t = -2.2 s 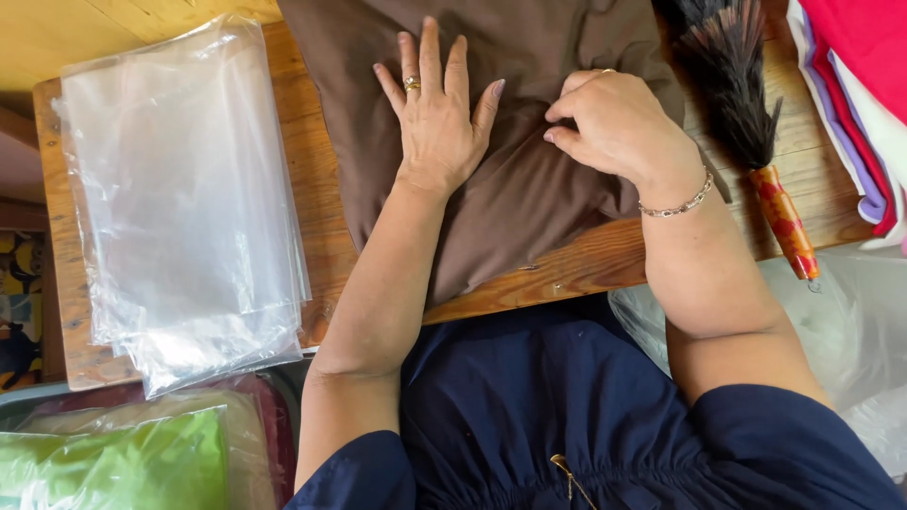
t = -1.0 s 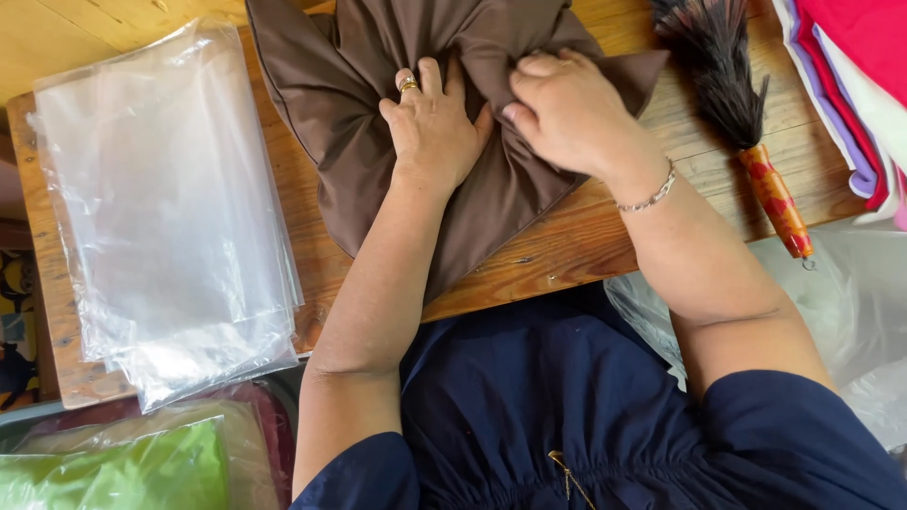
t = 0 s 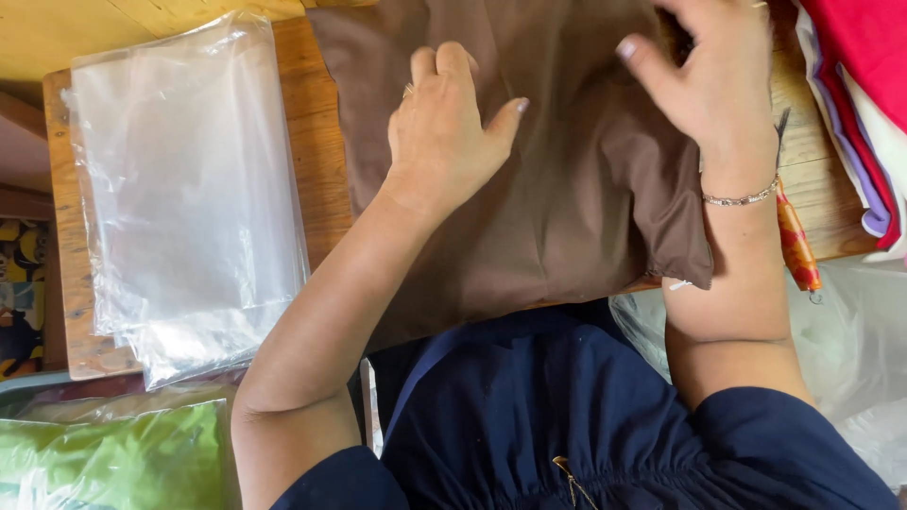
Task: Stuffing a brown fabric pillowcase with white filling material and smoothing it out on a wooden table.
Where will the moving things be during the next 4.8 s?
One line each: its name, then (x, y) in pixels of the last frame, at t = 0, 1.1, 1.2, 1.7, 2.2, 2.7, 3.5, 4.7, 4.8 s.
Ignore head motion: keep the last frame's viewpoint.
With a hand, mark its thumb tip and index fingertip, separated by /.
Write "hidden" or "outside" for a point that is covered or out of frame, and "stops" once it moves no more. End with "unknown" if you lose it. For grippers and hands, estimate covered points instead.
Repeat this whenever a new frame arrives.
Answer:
brown fabric pillow: (517, 156) (505, 185) (509, 179) (508, 181) (543, 140) (528, 149) stops
left hand: (511, 93)/(469, 82) (491, 100)/(483, 48) (502, 105)/(495, 51) (493, 92)/(464, 37) (499, 102)/(468, 43) (530, 100)/(506, 47) (525, 109)/(505, 53) (517, 121)/(517, 77) (522, 124)/(521, 69)
right hand: (604, 84)/(617, 33) (538, 134)/(530, 91) (551, 103)/(560, 54) (604, 66)/(642, 23) (635, 32)/(696, 34) (538, 117)/(552, 71) (559, 69)/(578, 31) (560, 86)/(568, 68) (556, 89)/(566, 78)

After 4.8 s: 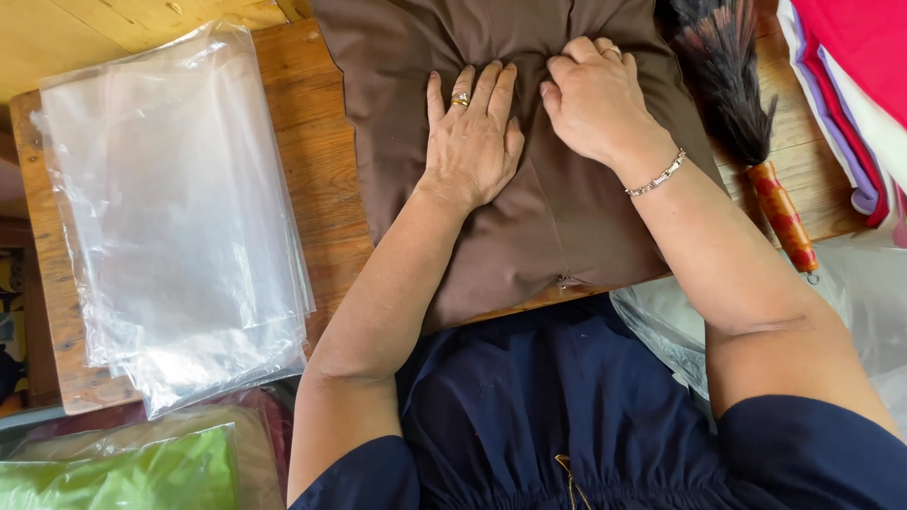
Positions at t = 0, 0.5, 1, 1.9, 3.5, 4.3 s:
brown fabric pillow: (522, 142) (523, 144) (517, 148) (477, 185) (492, 187) (516, 152)
left hand: (514, 123)/(509, 67) (506, 122)/(503, 95) (494, 104)/(482, 61) (504, 52)/(490, 26) (484, 85)/(455, 33) (458, 87)/(404, 47)
right hand: (546, 86)/(554, 73) (573, 51)/(563, 36) (527, 68)/(530, 31) (476, 142)/(477, 79) (554, 120)/(612, 56) unknown

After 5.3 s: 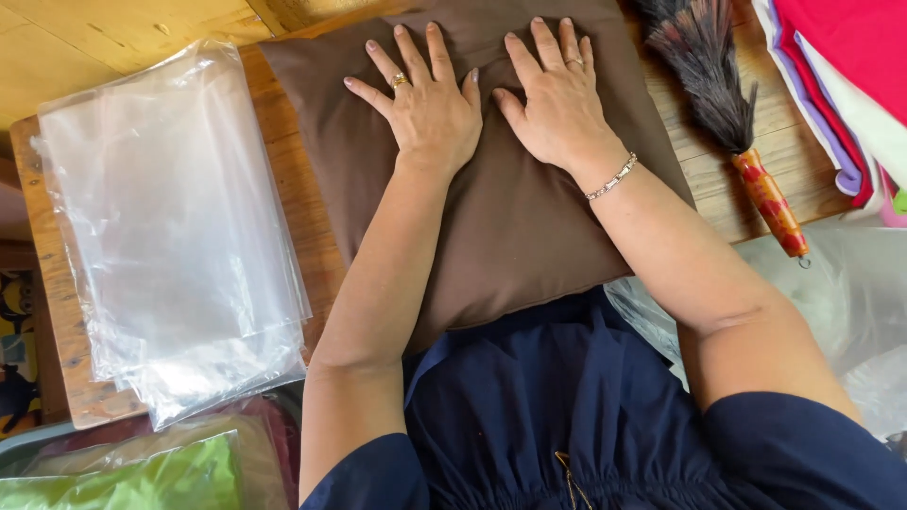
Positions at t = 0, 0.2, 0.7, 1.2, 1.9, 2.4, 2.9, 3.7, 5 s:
left hand: (470, 72)/(423, 25) (468, 82)/(426, 30) (468, 81)/(439, 28) (483, 92)/(470, 33) (458, 110)/(452, 110) (466, 70)/(454, 101) (492, 95)/(477, 34) (495, 100)/(473, 44) (453, 84)/(444, 56)
right hand: (494, 94)/(507, 38) (483, 118)/(488, 63) (495, 76)/(492, 36) (552, 52)/(620, 18) (554, 27)/(583, 27) (532, 53)/(570, 41) (509, 110)/(509, 73) (492, 62)/(509, 21) (555, 43)/(570, 27)

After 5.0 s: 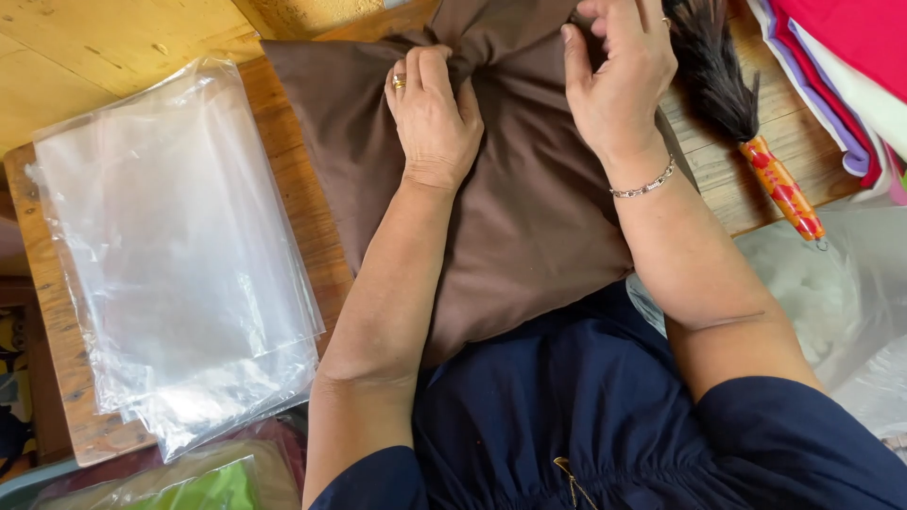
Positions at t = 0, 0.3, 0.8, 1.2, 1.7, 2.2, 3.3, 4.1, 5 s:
brown fabric pillow: (489, 163) (486, 164) (487, 168) (490, 169) (495, 160) (503, 165) (487, 151) (498, 146) (483, 141)
feather duster with orange handle: (730, 103) (730, 103) (730, 103) (730, 103) (730, 103) (730, 103) (730, 103) (728, 91) (670, 116)
left hand: (461, 89)/(452, 61) (452, 51)/(425, 14) (475, 104)/(449, 56) (487, 109)/(455, 52) (496, 108)/(459, 49) (487, 93)/(444, 32) (514, 99)/(482, 41) (461, 68)/(412, 29) (418, 54)/(357, 12)
right hand: (566, 42)/(581, 24) (483, 136)/(488, 85) (506, 177)/(523, 144) (492, 254)/(507, 208) (556, 209)/(545, 180) (546, 213)/(575, 150) (511, 121)/(504, 71) (696, 79)/(721, 27) (668, 108)/(656, 67)

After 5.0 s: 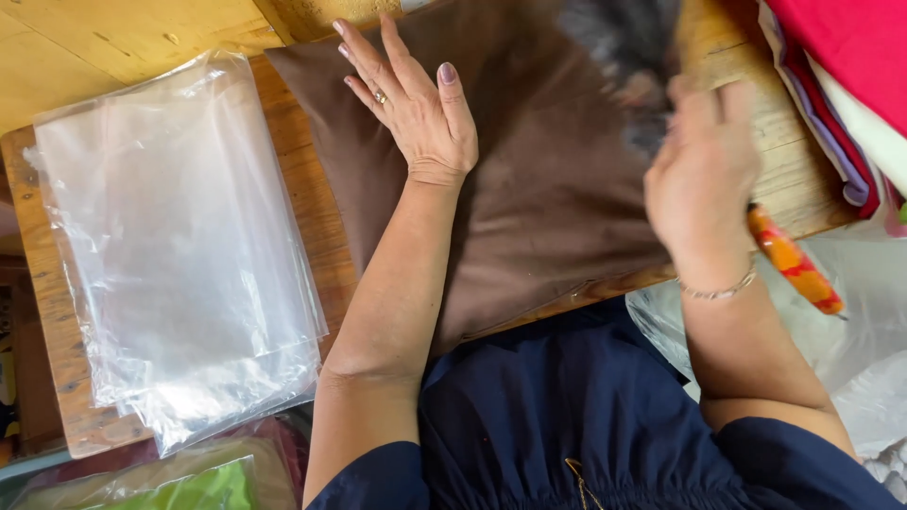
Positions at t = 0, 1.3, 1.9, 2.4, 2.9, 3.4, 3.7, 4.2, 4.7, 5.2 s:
brown fabric pillow: (496, 156) (490, 167) (501, 160) (529, 197) (479, 193) (502, 151) (497, 146) (490, 148) (484, 140) (475, 137)
feather duster with orange handle: (687, 149) (639, 172) (761, 158) stops
left hand: (438, 66)/(377, 19) (446, 62)/(390, 29) (490, 94)/(444, 54) (408, 150)/(421, 156) (446, 157)/(404, 129) (480, 116)/(436, 43) (537, 101)/(488, 51) (515, 134)/(476, 64) (593, 162)/(577, 107) (581, 171)/(561, 172)
right hand: (681, 134)/(672, 93) (645, 184)/(622, 156) (601, 196)/(662, 134) (689, 108)/(694, 90) (600, 79)/(636, 41) (607, 111)/(626, 61) (550, 199)/(574, 178) (647, 172)/(672, 161) (666, 141)/(681, 137) (600, 180)/(622, 151)

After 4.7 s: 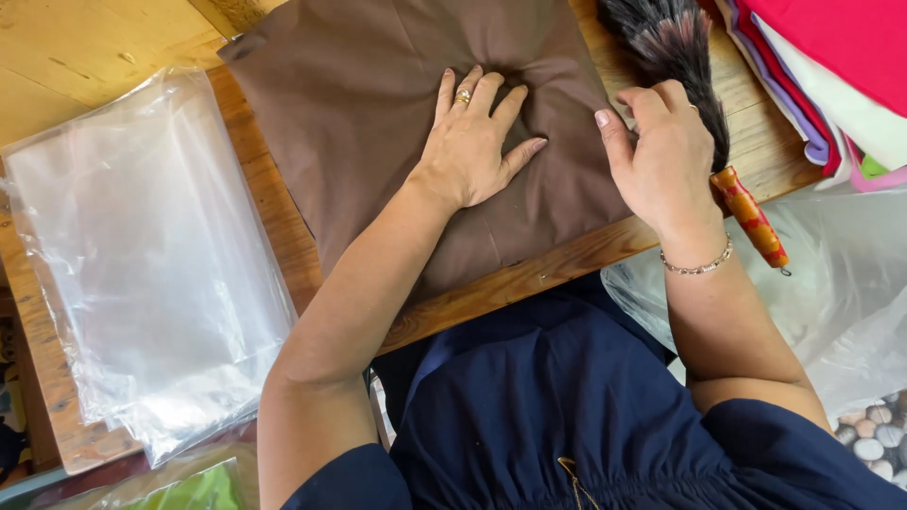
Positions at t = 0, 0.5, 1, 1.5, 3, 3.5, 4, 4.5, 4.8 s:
brown fabric pillow: (432, 130) (424, 128) (433, 123) (435, 122) (440, 134) (421, 132) (421, 134) (431, 133) (448, 179)
feather duster with orange handle: (704, 118) (704, 118) (704, 118) (704, 118) (698, 112) (550, 119) (557, 117) (677, 94) (677, 94)
left hand: (541, 142)/(521, 89) (532, 152)/(514, 155) (471, 84)/(467, 96) (450, 78)/(472, 102) (445, 81)/(407, 23) (412, 81)/(358, 20) (431, 86)/(358, 21) (473, 96)/(412, 46) (484, 175)/(437, 105)
right hand: (608, 114)/(625, 109) (549, 159)/(567, 128) (522, 185)/(535, 141) (450, 254)/(457, 204) (690, 120)/(694, 52) (566, 152)/(539, 116) (568, 140)/(543, 104) (549, 122)/(581, 62) (571, 180)/(568, 153)

